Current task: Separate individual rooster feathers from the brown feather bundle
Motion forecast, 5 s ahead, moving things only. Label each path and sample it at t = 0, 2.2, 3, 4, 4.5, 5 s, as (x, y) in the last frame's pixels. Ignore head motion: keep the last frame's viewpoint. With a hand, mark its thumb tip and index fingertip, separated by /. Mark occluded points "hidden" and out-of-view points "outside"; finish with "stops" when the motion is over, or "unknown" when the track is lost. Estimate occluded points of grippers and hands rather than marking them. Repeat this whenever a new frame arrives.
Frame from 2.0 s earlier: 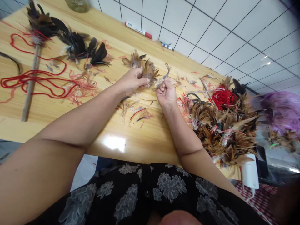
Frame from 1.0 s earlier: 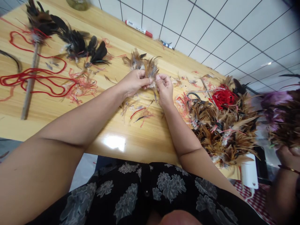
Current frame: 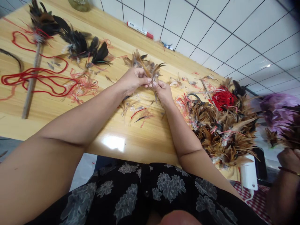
small bunch of brown rooster feathers: (154, 72) (161, 73) (161, 71) (154, 73) (151, 70) (153, 69)
left hand: (155, 83)/(150, 79) (147, 77)/(148, 74) (153, 78)/(148, 79) (156, 83)/(148, 81) (155, 77)/(146, 77) unknown
right hand: (145, 77)/(150, 87) (149, 73)/(152, 85) (153, 73)/(157, 83) (148, 82)/(149, 87) (146, 73)/(151, 86) (156, 67)/(151, 76)

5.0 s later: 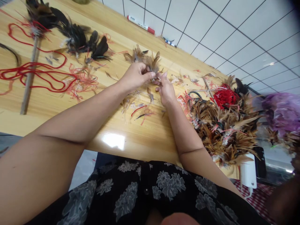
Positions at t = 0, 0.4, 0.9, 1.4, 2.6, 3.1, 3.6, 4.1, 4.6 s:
small bunch of brown rooster feathers: (154, 66) (156, 69) (153, 70) (157, 70) (152, 67) (151, 67) (164, 62) (164, 64) (156, 70)
right hand: (157, 63)/(152, 73) (144, 68)/(146, 83) (141, 76)/(145, 88) (152, 82)/(149, 88) (156, 62)/(154, 75) (145, 74)/(152, 84) (152, 69)/(158, 79) (154, 68)/(158, 79) (151, 72)/(154, 82)

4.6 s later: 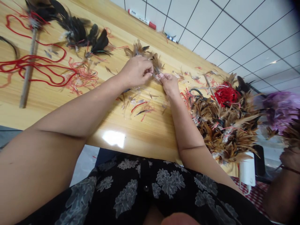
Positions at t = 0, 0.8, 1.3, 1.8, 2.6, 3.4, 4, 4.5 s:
small bunch of brown rooster feathers: (157, 66) (171, 61) (166, 62) (161, 63) hidden (161, 62) (164, 61) (158, 58)
left hand: (150, 78)/(149, 75) (151, 90)/(152, 89) (150, 92)/(151, 93) (146, 75)/(152, 78) (152, 71)/(146, 70) (158, 63)/(149, 64) (160, 60)/(149, 61) (159, 60)/(151, 63)
right hand: (152, 68)/(155, 79) (164, 68)/(166, 75) unknown

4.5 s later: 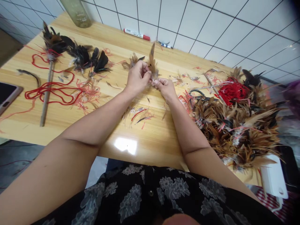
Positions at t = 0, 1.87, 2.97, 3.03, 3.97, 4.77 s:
small bunch of brown rooster feathers: (153, 66) hidden (158, 70) (159, 70) (154, 69) (159, 67)
left hand: (154, 68)/(148, 71) (151, 80)/(156, 77) (156, 79)/(153, 80) (155, 77)/(155, 78) (159, 78)/(150, 81) (136, 69)/(138, 70)

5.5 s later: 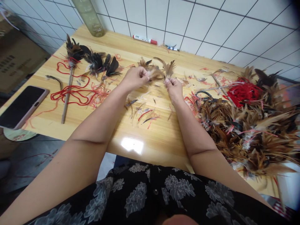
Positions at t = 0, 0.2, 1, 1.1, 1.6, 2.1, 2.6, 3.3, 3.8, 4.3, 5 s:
small bunch of brown rooster feathers: (168, 69) (169, 70) (163, 73) (164, 73) (170, 68) (172, 68) (171, 69) (164, 71) (165, 70) (165, 70) (166, 68)
left hand: (150, 80)/(145, 79) (156, 77)/(147, 76) (163, 85)/(154, 81) (163, 85)/(154, 81) (147, 70)/(143, 70) (150, 84)/(147, 81) (151, 77)/(147, 76) (160, 81)/(155, 80) (159, 77)/(153, 78) (163, 81)/(153, 85) (163, 89)/(157, 87)
right hand: (161, 74)/(164, 84) (161, 74)/(164, 83) (151, 78)/(163, 88) (151, 79)/(163, 88) (157, 74)/(164, 84) (161, 72)/(164, 83) (162, 74)/(164, 84) (155, 78)/(162, 87) (153, 77)/(161, 87) (155, 77)/(161, 86) (154, 72)/(159, 84)

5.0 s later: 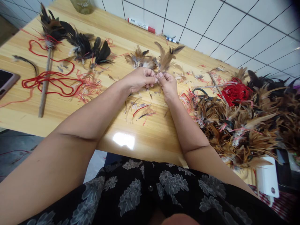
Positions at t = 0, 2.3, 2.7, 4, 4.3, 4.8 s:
small bunch of brown rooster feathers: (165, 61) (171, 59) (168, 60) (169, 58) (167, 58) (159, 64)
left hand: (160, 83)/(153, 80) (148, 91)/(146, 88) (150, 71)/(147, 71) (145, 76)/(144, 77) (149, 68)/(143, 67) (155, 79)/(151, 75)
right hand: (152, 64)/(156, 78) (157, 67)/(159, 77) (157, 67)/(159, 78) (157, 65)/(162, 78) (157, 66)/(161, 79) (148, 73)/(157, 82)

